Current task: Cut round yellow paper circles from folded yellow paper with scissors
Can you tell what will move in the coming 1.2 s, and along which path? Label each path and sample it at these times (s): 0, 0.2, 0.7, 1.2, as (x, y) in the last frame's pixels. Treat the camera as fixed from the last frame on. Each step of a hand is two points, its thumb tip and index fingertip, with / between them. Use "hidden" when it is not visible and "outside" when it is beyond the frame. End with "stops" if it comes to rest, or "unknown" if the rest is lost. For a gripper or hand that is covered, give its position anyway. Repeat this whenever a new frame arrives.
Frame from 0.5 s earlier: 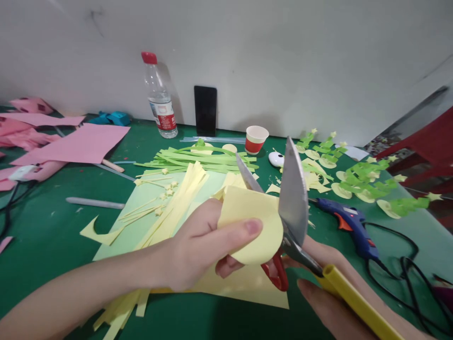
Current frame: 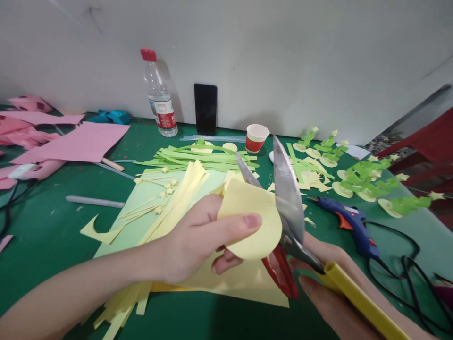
left hand: (262, 221)/(232, 261) (263, 223)/(239, 262) (263, 222)/(226, 263) (259, 221)/(218, 259)

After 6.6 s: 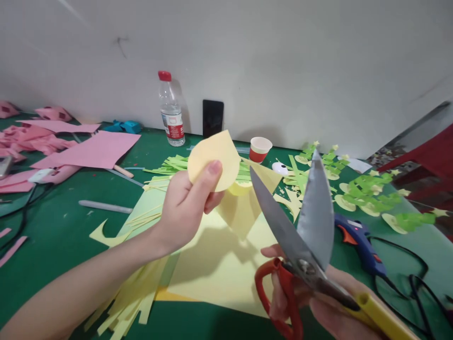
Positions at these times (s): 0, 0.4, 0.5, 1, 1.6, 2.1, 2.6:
yellow paper circle: (214, 162) (249, 206) (250, 209) (261, 225) (258, 223) (255, 222) (254, 221)
left hand: (219, 166)/(206, 210) (245, 209)/(232, 246) (248, 212)/(237, 250) (259, 224)/(249, 265) (259, 224)/(244, 266) (254, 221)/(238, 264) (255, 218)/(236, 263)

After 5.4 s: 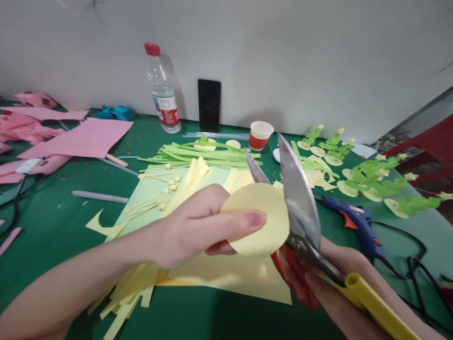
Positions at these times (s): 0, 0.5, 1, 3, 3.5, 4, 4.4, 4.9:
scissors with red and yellow handles: hidden hidden (297, 243) hidden hidden (324, 207) (308, 190) (322, 176)
yellow paper circle: (256, 219) (260, 228) (256, 224) (253, 226) (251, 225) (253, 221) (269, 243) (277, 216)
left hand: (267, 222)/(229, 253) (271, 225)/(223, 256) (270, 226)/(216, 249) (267, 228)/(209, 244) (259, 227)/(208, 239) (264, 224)/(221, 239) (289, 242)/(236, 257) (274, 202)/(265, 217)

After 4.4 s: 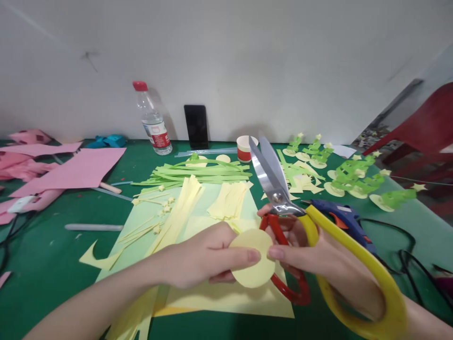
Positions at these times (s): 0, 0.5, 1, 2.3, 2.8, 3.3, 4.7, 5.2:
scissors with red and yellow handles: (282, 203) (296, 187) (295, 188) (279, 231) stops
yellow paper circle: (252, 258) (260, 229) (256, 212) (276, 205) (281, 213) (277, 214) (292, 213) (295, 220)
left hand: (269, 255)/(223, 276) (255, 218)/(249, 232) (247, 204)/(242, 214) (243, 210)/(245, 193) (232, 208)/(245, 175) (241, 213)/(249, 230) unknown
right hand: (266, 248)/(263, 228) (272, 224)/(270, 204) (273, 207)/(282, 222) (280, 206)/(279, 224) (281, 217)/(275, 230) (284, 220)/(276, 225) (287, 211)/(287, 223) (291, 218)/(294, 229)

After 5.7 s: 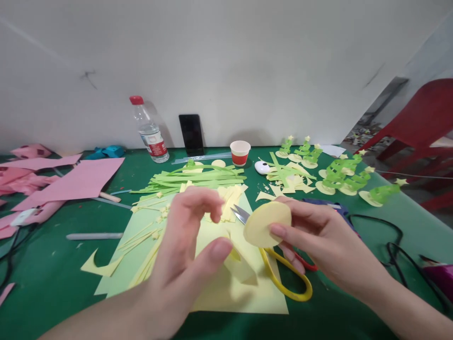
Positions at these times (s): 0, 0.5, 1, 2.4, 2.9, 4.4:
folded yellow paper: (239, 262) (239, 262) (239, 262) (239, 262) (249, 260) (254, 242)
yellow paper circle: (268, 224) (266, 208) (318, 167) (296, 184) (290, 189) (272, 229)
small stack of yellow paper circles: hidden hidden (214, 151) (222, 162) stops
left hand: (222, 237)/(228, 207) (244, 238)/(248, 264) (215, 155)/(214, 153) (221, 170)/(221, 169) (254, 274)/(260, 263) (232, 213)/(245, 218)
right hand: (263, 234)/(269, 240) (260, 212)/(275, 242) (323, 170)/(322, 193) (296, 184)/(315, 216) (287, 193)/(312, 219) (271, 229)/(275, 250)

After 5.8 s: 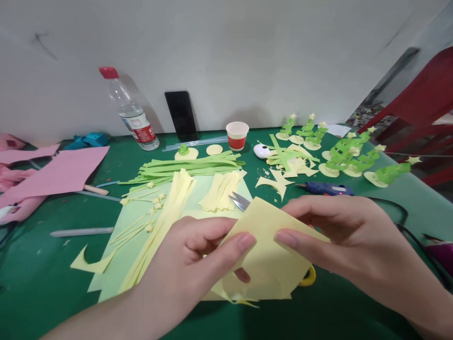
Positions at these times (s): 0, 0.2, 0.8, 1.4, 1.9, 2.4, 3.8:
folded yellow paper: (269, 247) (269, 247) (281, 218) (277, 219) (281, 222) (281, 230) (278, 232)
yellow paper circle: (273, 227) (273, 226) (273, 216) (273, 216) (276, 218) (276, 224) (269, 222)
left hand: (257, 244)/(262, 283) (254, 242)/(262, 281) (252, 234)/(289, 252) (257, 238)/(295, 260) (258, 238)/(291, 265) (265, 243)/(294, 259) (251, 224)/(248, 269)
right hand: (269, 229)/(266, 234) (268, 226)/(268, 235) (280, 211)/(284, 220) (276, 219)/(286, 228) (281, 222)/(277, 224) (278, 228)/(286, 238) (269, 217)/(276, 236)

